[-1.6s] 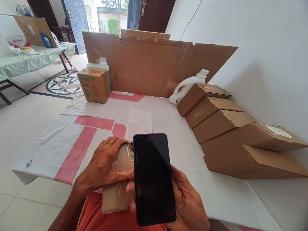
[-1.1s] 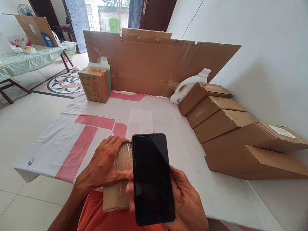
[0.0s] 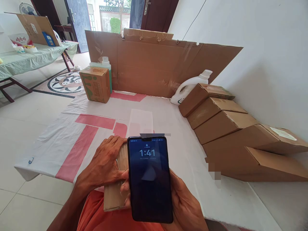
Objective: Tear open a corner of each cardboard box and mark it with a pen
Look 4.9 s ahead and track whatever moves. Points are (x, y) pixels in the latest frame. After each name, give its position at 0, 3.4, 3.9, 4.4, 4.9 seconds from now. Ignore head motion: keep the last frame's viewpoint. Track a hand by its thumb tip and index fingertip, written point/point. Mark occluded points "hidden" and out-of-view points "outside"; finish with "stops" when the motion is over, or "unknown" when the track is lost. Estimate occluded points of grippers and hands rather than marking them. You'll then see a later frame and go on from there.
black smartphone: (150, 179) (168, 164) stops
small taped cardboard box: (118, 179) (115, 153) (92, 99) (89, 95) (89, 95)
left hand: (127, 162)/(127, 159) (95, 167)/(91, 150) (82, 97)/(85, 101) (89, 102)/(79, 100) (185, 133)/(171, 119)
right hand: (166, 165)/(136, 167) (122, 160)/(126, 145) (96, 106)/(103, 99) (120, 114)/(123, 107) outside/(298, 184)

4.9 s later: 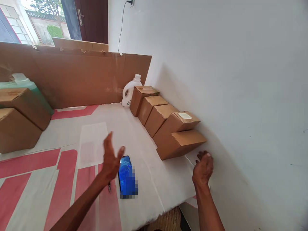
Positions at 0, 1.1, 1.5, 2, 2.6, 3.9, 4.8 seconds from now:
flat cardboard box with round logo: (180, 145) (70, 174) (77, 171) (67, 183) (57, 204) outside (82, 227)
left hand: (122, 145)/(111, 132) (40, 193)/(48, 176) (47, 203)/(53, 183) (39, 207)/(53, 191) outside/(17, 207) (71, 191)/(76, 186) (66, 201)/(66, 186)
right hand: (209, 152)/(200, 148) (98, 180)/(96, 166) (98, 179)/(96, 168) (89, 189)/(89, 175) (86, 182)/(86, 170) (76, 188)/(80, 182) (76, 190)/(80, 183)

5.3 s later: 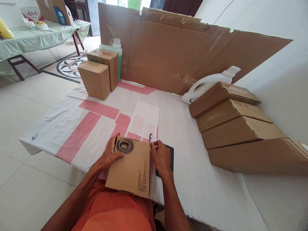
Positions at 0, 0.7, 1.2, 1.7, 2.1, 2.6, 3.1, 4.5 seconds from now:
black smartphone: (167, 160) (167, 160) (167, 160) (167, 160) (167, 160) (167, 160) (167, 160) (131, 156)
black and clear pen: (151, 141) (144, 145) (143, 147) (145, 150) (152, 143) (163, 124) (147, 135) (147, 134)
right hand: (150, 141)/(150, 146) (134, 141)/(130, 138) (129, 143)/(128, 142) (132, 147)/(131, 151) (139, 139)/(138, 143) (153, 127)/(156, 129) (151, 140)/(153, 141) (137, 145)/(123, 145)

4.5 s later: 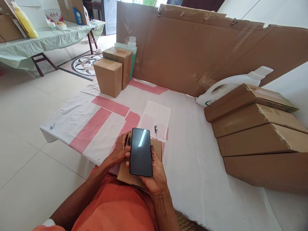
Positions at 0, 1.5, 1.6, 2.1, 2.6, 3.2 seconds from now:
black smartphone: (141, 152) (141, 154) (143, 155) (186, 164) (181, 164) (179, 166)
right hand: (148, 143)/(134, 141) (149, 146)/(133, 147) (153, 147)/(136, 147) (202, 159)/(180, 154) (188, 160)/(184, 167) (182, 168)/(183, 166)

